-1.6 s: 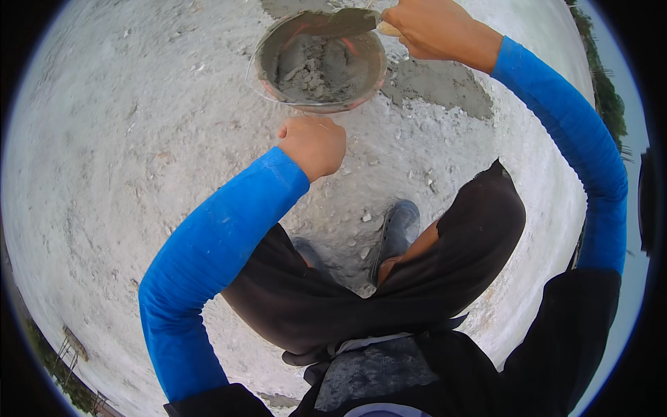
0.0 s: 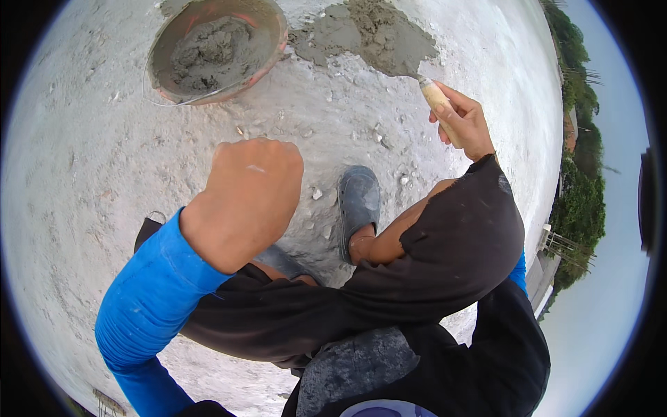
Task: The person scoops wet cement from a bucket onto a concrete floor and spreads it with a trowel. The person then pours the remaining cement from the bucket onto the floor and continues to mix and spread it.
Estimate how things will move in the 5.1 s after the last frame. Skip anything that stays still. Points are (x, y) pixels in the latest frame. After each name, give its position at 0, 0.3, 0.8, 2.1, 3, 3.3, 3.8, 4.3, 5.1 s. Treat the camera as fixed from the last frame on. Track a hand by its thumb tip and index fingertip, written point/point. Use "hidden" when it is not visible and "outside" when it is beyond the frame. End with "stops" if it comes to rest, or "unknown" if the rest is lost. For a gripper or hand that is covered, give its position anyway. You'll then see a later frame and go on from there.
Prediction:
trowel with wooden handle: (406, 60) (411, 96) (362, 144) (424, 110) (420, 98) (397, 91) (333, 112) (323, 121) (365, 153)
left hand: (283, 185)/(271, 172) (296, 183)/(290, 167) (303, 184)/(298, 165) (282, 192)/(273, 178) (277, 203)/(270, 188) (277, 202)/(268, 189) (291, 197)/(284, 184) (293, 200)/(287, 188) (292, 207)/(288, 191)
right hand: (434, 102)/(424, 86) (423, 141)/(427, 122) (389, 168)/(380, 161) (437, 128)/(431, 129) (435, 124)/(436, 110) (417, 113)/(419, 100) (359, 133)/(351, 130) (358, 139)/(354, 132) (390, 166)/(385, 160)

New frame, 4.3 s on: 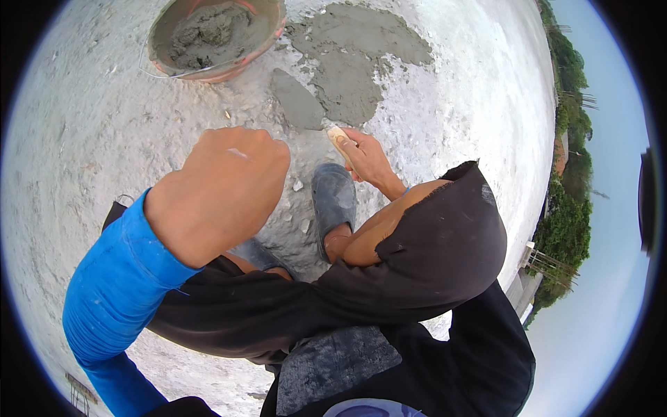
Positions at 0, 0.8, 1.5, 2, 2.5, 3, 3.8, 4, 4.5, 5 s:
trowel with wooden handle: (311, 117) (349, 153) (379, 96) (343, 87) (315, 89) (343, 38) (256, 40) (261, 19) (412, 125) (398, 173)
left hand: (269, 180)/(264, 168) (268, 189)/(266, 173) (264, 186)/(259, 170) (267, 177)/(266, 172) (258, 197)/(260, 193) (264, 226)/(266, 203) (281, 228)/(279, 214) (286, 241)/(280, 231) (300, 272)/(295, 250) (297, 275)/(298, 253)
right hand: (343, 136)/(341, 130) (374, 167)/(370, 162) (398, 118)/(398, 115) (368, 107)/(359, 111) (348, 98)/(342, 106) (370, 64)/(366, 65) (284, 32)/(291, 39) (308, 25)/(307, 33) (434, 164)/(437, 152) (423, 202)/(419, 203)

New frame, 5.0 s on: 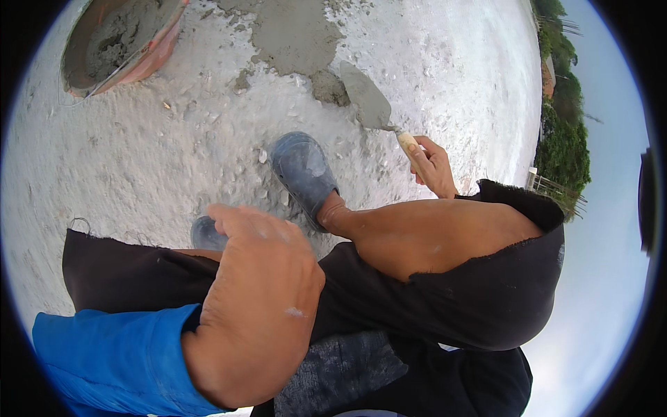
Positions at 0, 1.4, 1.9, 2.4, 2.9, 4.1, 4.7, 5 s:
trowel with wooden handle: (378, 116) (369, 103) (387, 58) (379, 89) (340, 89) (370, 119) (363, 75) (317, 95)
left hand: (270, 276)/(264, 249) (254, 256)/(245, 245) (251, 255)/(241, 236) (249, 259)/(239, 238) (244, 249)/(235, 240) (251, 259)/(235, 249) (241, 265)/(225, 253) (249, 260)/(234, 246)
right hand: (413, 144)/(409, 144) (408, 142)/(414, 122) (415, 87)/(418, 75) (399, 110)/(395, 116) (379, 98)/(373, 111) (377, 123)/(379, 110) (377, 104)/(378, 90) (359, 109)/(360, 95)

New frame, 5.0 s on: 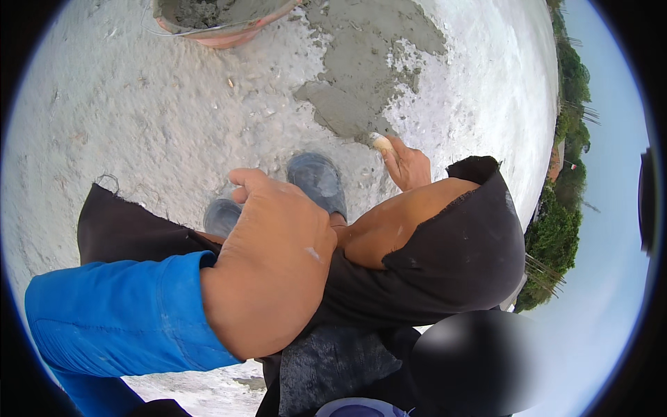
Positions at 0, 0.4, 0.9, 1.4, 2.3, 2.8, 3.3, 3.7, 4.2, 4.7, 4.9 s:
trowel with wooden handle: (359, 126) (371, 100) (432, 115) (436, 144) outside outside (257, 1) outside (448, 103) (443, 148) (423, 144)
left hand: (289, 243)/(280, 226) (266, 224)/(265, 205) (252, 207)/(257, 191) (261, 164)/(267, 152) (259, 179)/(259, 178) (271, 205)/(270, 187) (274, 184)/(274, 171) (228, 210)/(225, 198) (254, 206)/(253, 184) (252, 179)/(262, 168) (255, 190)/(268, 170)
right hand: (391, 150)/(394, 139) (400, 131)/(401, 132) (440, 139)/(432, 150) (450, 176)/(444, 184) outside outside (270, 1)/(302, 8) outside/(317, 15) (456, 138)/(457, 140) (439, 177)/(443, 181) (424, 170)/(430, 171)

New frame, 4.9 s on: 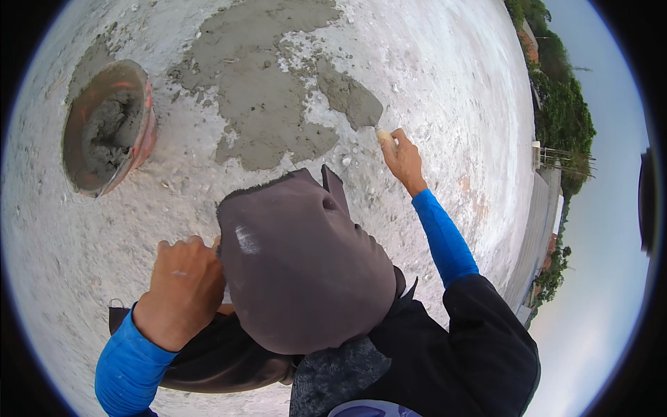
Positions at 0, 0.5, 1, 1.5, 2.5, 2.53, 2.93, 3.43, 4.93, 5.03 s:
trowel with wooden handle: (369, 117) (369, 121) (362, 105) (343, 120) (377, 106) (371, 105) (399, 115) (408, 148) (371, 87) (395, 88)
left hand: (210, 277)/(211, 257) (205, 271)/(208, 256) (199, 274)/(201, 267) (213, 299)/(204, 287) (206, 294)/(203, 284) (206, 294)/(203, 284) (203, 292)/(198, 280) (201, 290)/(200, 274) (203, 281)/(198, 271) (200, 283)/(194, 273)
right hand: (384, 142)/(392, 138) (386, 141)/(393, 143) (379, 125)/(390, 120) (370, 137)/(358, 146) (398, 119)/(390, 123) (390, 121)/(382, 124) (407, 131)/(411, 131) (417, 161)/(409, 164) (388, 103)/(389, 108) (403, 101)/(401, 109)

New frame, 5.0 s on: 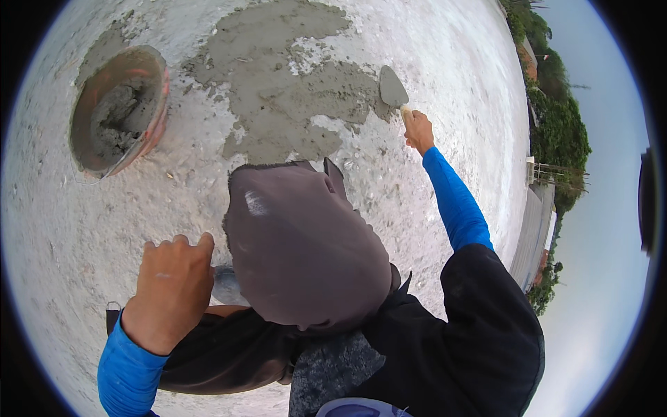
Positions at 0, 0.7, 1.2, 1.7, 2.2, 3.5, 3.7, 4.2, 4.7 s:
trowel with wooden handle: (397, 98) (356, 121) (371, 132) (335, 135) (371, 84) (337, 170) (363, 191) (356, 144) (341, 102)
left hand: (202, 272)/(197, 261) (207, 281)/(203, 262) (210, 272)/(208, 254) (207, 269)/(205, 261) (199, 266)/(196, 255) (217, 296)/(212, 267) (208, 293)/(204, 264) (207, 294)/(205, 267) (202, 274)/(196, 257)
right hand: (405, 111)/(402, 119) (381, 142)/(377, 149) (390, 156)/(380, 164) (362, 153)/(353, 159) (376, 100)/(379, 102) (360, 192)/(360, 189) (378, 214)/(378, 208) (372, 169)/(375, 172) (364, 121)/(368, 126)

